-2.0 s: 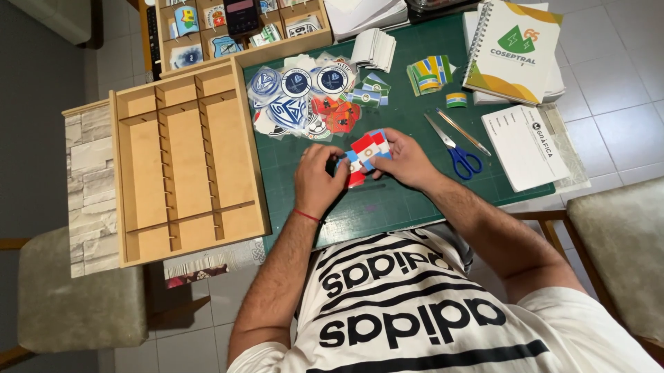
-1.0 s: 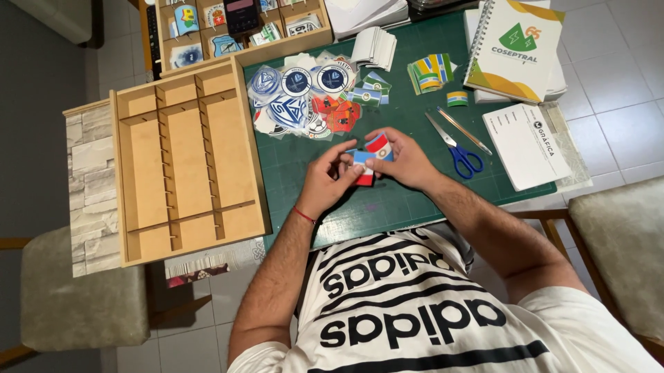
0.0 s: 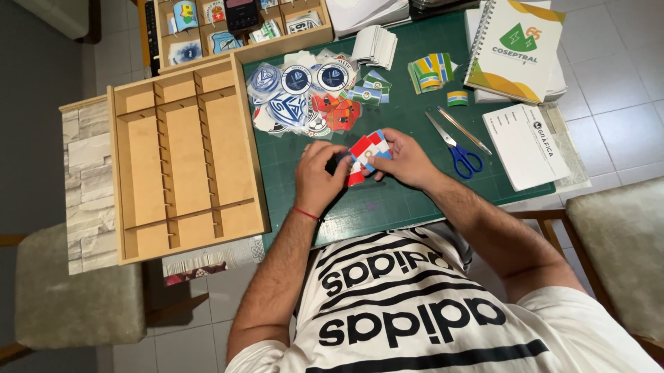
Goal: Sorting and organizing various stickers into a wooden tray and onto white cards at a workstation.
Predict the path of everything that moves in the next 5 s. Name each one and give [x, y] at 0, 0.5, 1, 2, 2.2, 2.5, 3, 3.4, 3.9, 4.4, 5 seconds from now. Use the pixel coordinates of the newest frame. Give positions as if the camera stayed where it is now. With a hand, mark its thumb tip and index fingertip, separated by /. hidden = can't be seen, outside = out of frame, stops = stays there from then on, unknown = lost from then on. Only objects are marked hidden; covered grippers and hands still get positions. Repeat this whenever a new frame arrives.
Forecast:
left hand: [348, 157]/[347, 149] [354, 162]/[353, 146] [360, 169]/[358, 144] [345, 152]/[345, 144] [352, 155]/[348, 140] [349, 157]/[350, 142] [356, 164]/[353, 162] [361, 166]/[353, 166] [350, 161]/[348, 147] [348, 162]/[342, 153] [350, 154]/[347, 151]
right hand: [367, 162]/[366, 142] [368, 170]/[365, 144] [366, 165]/[368, 138] [369, 164]/[366, 137] [368, 168]/[362, 140] [366, 166]/[364, 141] [369, 157]/[370, 135] [367, 160]/[368, 136] [370, 152]/[367, 139] [377, 148]/[368, 139] [367, 159]/[363, 145]

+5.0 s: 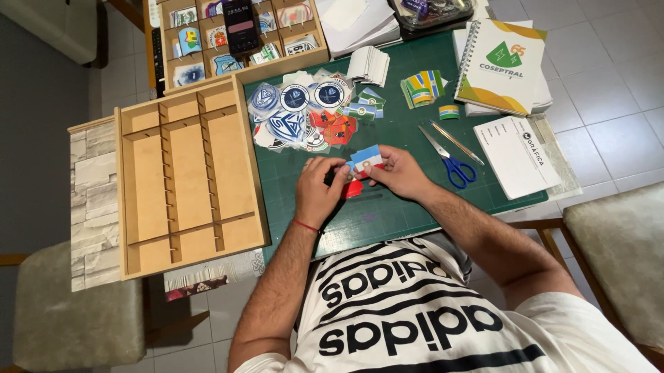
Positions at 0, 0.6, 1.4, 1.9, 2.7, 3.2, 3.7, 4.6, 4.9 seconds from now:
red, white and blue flag stickers: [363, 166] [361, 169] [358, 171] [359, 173] [356, 177] [352, 178] stops
right hand: [364, 171]/[359, 157] [362, 175]/[359, 163] [378, 153]/[371, 151] [372, 162]/[364, 157] [366, 172]/[364, 156] [366, 177]/[365, 155] [364, 179]/[362, 161] [365, 176]/[362, 162] [367, 173]/[363, 161]

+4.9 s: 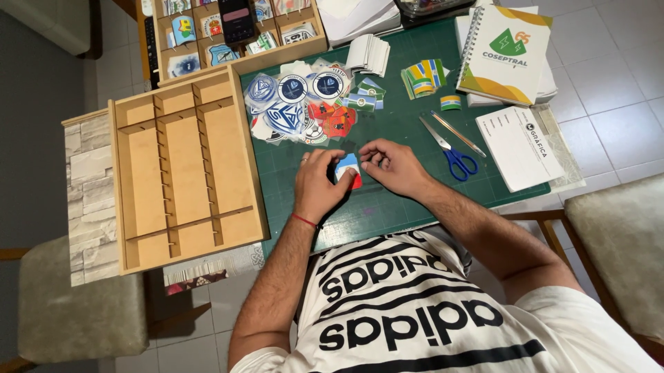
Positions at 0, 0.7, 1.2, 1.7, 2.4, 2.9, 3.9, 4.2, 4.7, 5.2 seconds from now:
red, white and blue flag stickers: [349, 171] [352, 174] [354, 178] [361, 180] [381, 175] [385, 180] [383, 179] [376, 187] [363, 181] [340, 197]
left hand: [352, 171]/[343, 155] [357, 193]/[347, 146] [356, 197]/[349, 155] [360, 195]/[358, 154] [382, 189]/[380, 166] [387, 190]/[382, 160] [390, 201]/[379, 164] [370, 188]/[373, 175] [350, 180]/[350, 175] [334, 199]/[335, 188]
right hand: [367, 166]/[363, 154] [371, 160]/[364, 149] [366, 172]/[360, 154] [362, 183]/[356, 156] [362, 188]/[352, 174] [365, 180]/[362, 182] [371, 186]/[369, 189] [368, 201]/[369, 209] [364, 191]/[359, 176] [345, 203]/[338, 196]

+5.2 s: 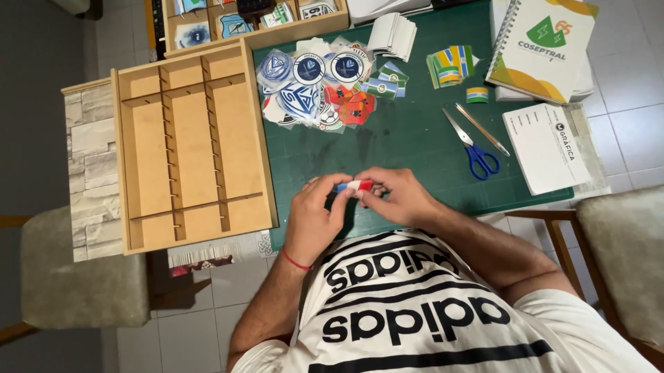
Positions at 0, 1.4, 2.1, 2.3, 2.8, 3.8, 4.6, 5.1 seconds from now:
red, white and blue flag stickers: [354, 186] [123, 236] [152, 230] [162, 229] stops
green and blue flag stickers: [387, 82] [387, 82] [387, 82] [387, 82] [387, 82] [391, 77] [401, 80] [406, 83]
left hand: [350, 189]/[352, 178] [121, 237]/[119, 228] [150, 229]/[138, 221] [154, 229]/[140, 220] [166, 208]/[149, 201] [403, 103]/[366, 71] [409, 90]/[387, 53] [407, 105]/[400, 55]
right hand: [360, 194]/[353, 186] [353, 202]/[348, 185] [358, 204]/[353, 186] [358, 203]/[353, 187] [360, 207]/[353, 189] [403, 74]/[396, 57] [414, 76]/[404, 60] [402, 94]/[400, 61]

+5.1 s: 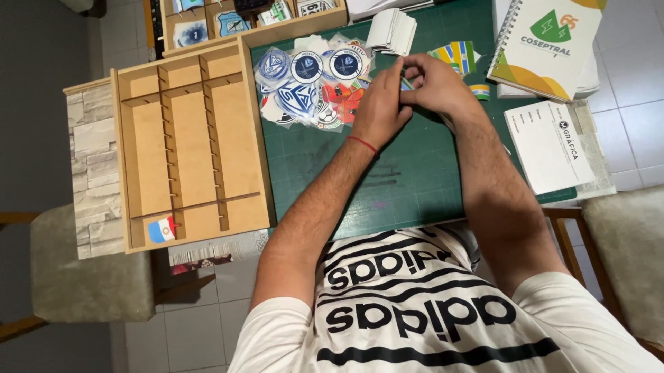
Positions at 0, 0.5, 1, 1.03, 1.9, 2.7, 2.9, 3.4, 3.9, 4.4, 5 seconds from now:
red, white and blue flag stickers: [162, 230] [162, 230] [162, 230] [162, 230] [162, 230] [162, 230] [162, 230] [161, 226] [158, 229] [300, 188] [387, 134]
green and blue flag stickers: [406, 86] [394, 96] [384, 120] [383, 120] [376, 111] stops
white Gráfica card pad: [548, 146] [548, 146] [548, 146] [548, 146] [538, 142] [546, 150] [563, 148] [421, 173] [409, 174] [394, 181] [403, 187]
left hand: [406, 108]/[399, 58] [404, 118]/[387, 69] [387, 128]/[382, 96] [386, 128]/[381, 96] [395, 158]/[382, 117] [116, 242]/[108, 238] [128, 236]/[126, 235] [168, 228]/[151, 236] [145, 233]/[138, 219] [290, 195]/[286, 171] [377, 124]/[365, 97]
right hand: [401, 98]/[398, 65] [387, 109]/[383, 86] [382, 120]/[378, 87] [383, 119]/[381, 87] [501, 151]/[550, 129] [517, 175]/[582, 118] [534, 177]/[560, 142] [439, 218]/[426, 143] [416, 209]/[413, 148] [401, 210]/[412, 158] [385, 142]/[371, 132]

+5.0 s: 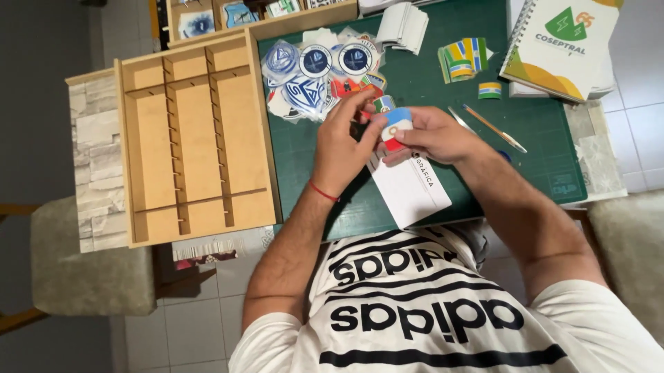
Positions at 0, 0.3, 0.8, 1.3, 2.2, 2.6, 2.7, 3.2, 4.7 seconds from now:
red, white and blue flag stickers: [395, 128] [393, 123] [386, 118] [390, 112] [387, 117] [385, 119] [382, 115] [390, 112] [382, 115]
left hand: [385, 117]/[374, 89] [382, 122]/[372, 112] [368, 117]/[360, 117] [348, 110]/[346, 102] [377, 120]/[374, 110] [372, 119]/[371, 118] [366, 113]/[365, 113] [359, 111]/[354, 106] [368, 116]/[367, 114]
right hand: [392, 136]/[378, 127] [386, 131]/[386, 120] [392, 121]/[385, 109] [397, 118]/[389, 101] [385, 127]/[389, 109] [383, 129]/[388, 111] [388, 122]/[390, 108] [393, 118]/[393, 105] [386, 124]/[386, 111]

